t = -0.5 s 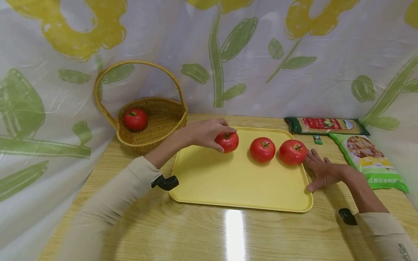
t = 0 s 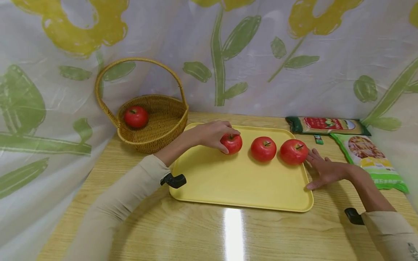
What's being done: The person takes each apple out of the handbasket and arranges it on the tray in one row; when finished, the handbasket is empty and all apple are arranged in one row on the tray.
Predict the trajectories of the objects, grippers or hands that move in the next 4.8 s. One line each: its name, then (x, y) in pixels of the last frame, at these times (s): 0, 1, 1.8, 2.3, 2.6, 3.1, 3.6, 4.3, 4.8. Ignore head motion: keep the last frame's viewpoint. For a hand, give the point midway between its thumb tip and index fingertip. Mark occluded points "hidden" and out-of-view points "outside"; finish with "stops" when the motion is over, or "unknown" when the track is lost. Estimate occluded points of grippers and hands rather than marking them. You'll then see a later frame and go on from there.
left hand: (228, 145) (230, 146) (230, 139) (221, 130) (210, 123) (186, 103) (163, 98) (141, 100) (137, 106)

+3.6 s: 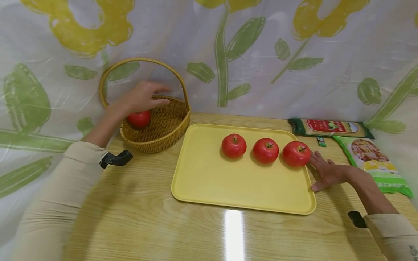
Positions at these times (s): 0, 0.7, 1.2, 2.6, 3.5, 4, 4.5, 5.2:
red apple: (139, 118) (139, 118) (139, 118) (144, 118) (150, 109) (164, 108) (184, 117) (201, 137)
left hand: (166, 98) (144, 100) (141, 106) (144, 117) (149, 110) (162, 110) (182, 120) (199, 138)

